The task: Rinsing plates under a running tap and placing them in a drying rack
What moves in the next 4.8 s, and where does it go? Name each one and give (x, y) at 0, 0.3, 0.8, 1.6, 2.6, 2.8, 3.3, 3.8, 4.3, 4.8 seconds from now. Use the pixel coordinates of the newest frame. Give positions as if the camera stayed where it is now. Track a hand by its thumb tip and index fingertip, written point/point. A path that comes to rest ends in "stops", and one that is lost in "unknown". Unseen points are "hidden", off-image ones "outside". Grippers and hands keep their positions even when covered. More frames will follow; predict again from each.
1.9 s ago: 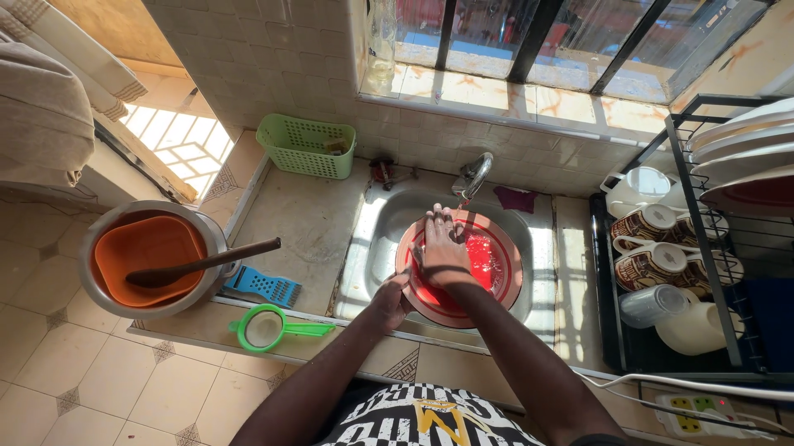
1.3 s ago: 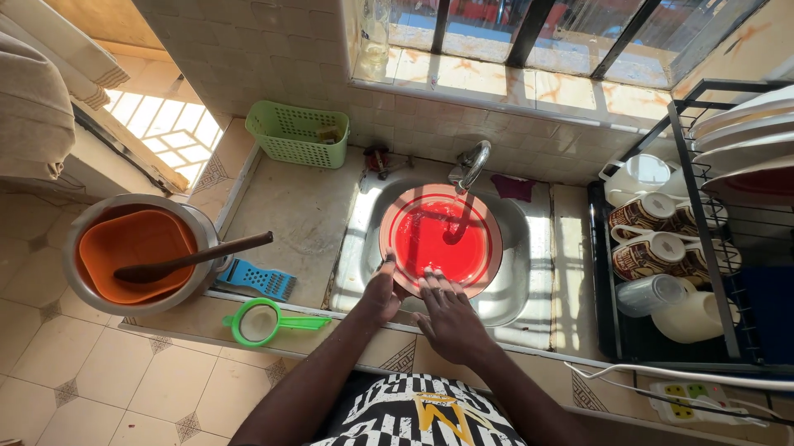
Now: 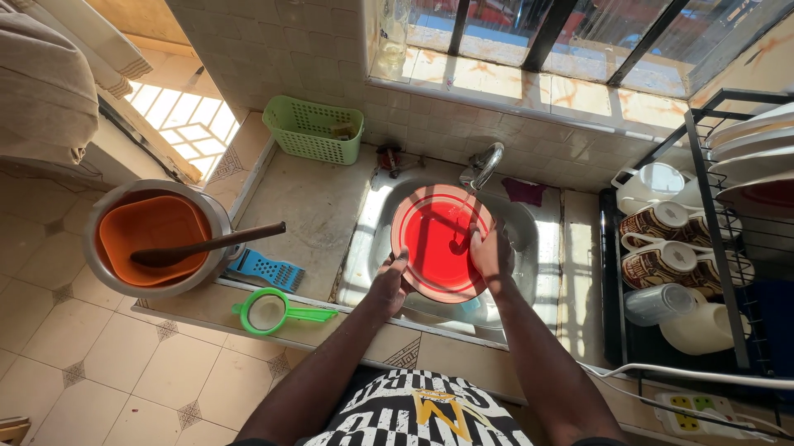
red plate with cream underside: (444, 243) (445, 236) (487, 252) (486, 259) (439, 231) (451, 228) (479, 226) (509, 242) (479, 265) (439, 248)
left hand: (405, 246)/(411, 249) (405, 242)/(410, 240) (439, 255)/(430, 241) (436, 231)/(442, 238) (400, 218)/(404, 214) (404, 211)/(412, 208) (421, 213)/(428, 210) (450, 225)/(461, 229) (430, 225)/(434, 224) (406, 217)/(414, 209)
right hand: (471, 221)/(489, 222) (480, 236)/(485, 231) (524, 249)/(529, 236) (509, 289)/(483, 279) (487, 284)/(488, 264) (501, 269)/(509, 256) (523, 255)/(524, 243) (552, 256)/(554, 249) (544, 258)/(537, 255) (478, 235)/(467, 236)

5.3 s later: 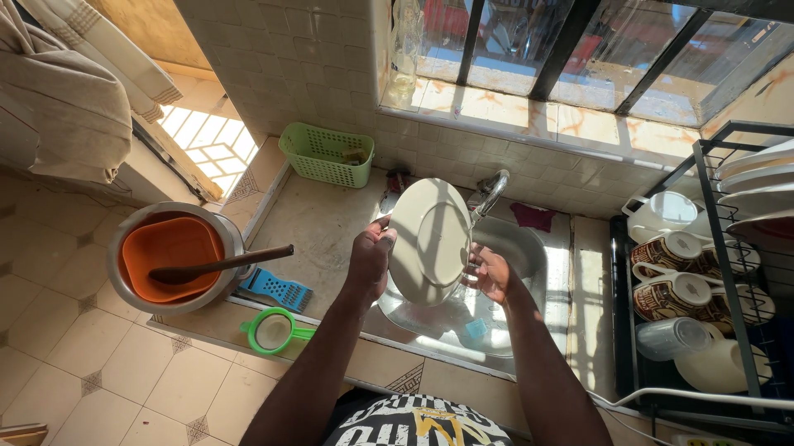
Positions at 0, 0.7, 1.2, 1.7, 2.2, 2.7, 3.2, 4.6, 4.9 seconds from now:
red plate with cream underside: (429, 242) (460, 248) (491, 272) (495, 285) (478, 272) (451, 248) (466, 248) (503, 305) (540, 286)
left hand: (392, 231)/(396, 216) (402, 236)/(409, 231) (447, 257)/(441, 253) (442, 238)/(456, 269) (431, 249)/(438, 241) (403, 257)/(406, 223) (414, 264)/(416, 233) (450, 277)/(464, 262) (489, 254)/(495, 230)
right hand: (471, 243)/(469, 252) (505, 259)/(510, 250) (526, 270)/(533, 260) (517, 294)/(521, 280) (504, 319)/(506, 318) (505, 310)/(505, 293) (528, 298)/(527, 285) (542, 314)/(553, 302) (523, 336)/(527, 321)

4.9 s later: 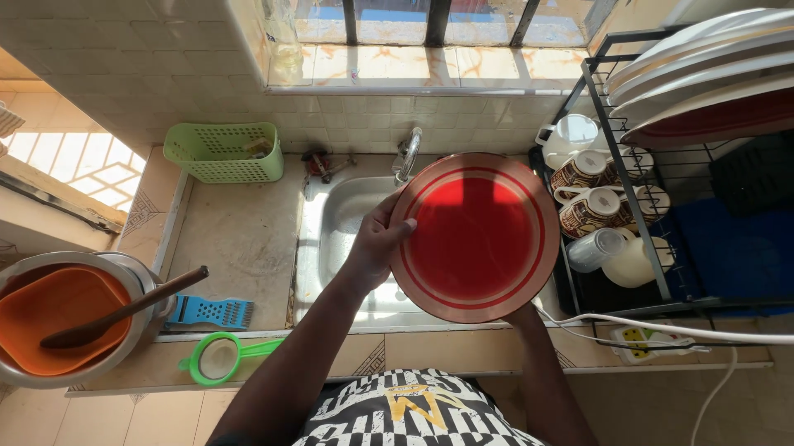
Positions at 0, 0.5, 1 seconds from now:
red plate with cream underside: (474, 237) (790, 155) outside
left hand: (416, 221)/(418, 194) (669, 127)/(774, 104) (742, 129)/outside
right hand: (472, 286)/(473, 271) (471, 302)/(463, 295) (490, 305)/(479, 300)

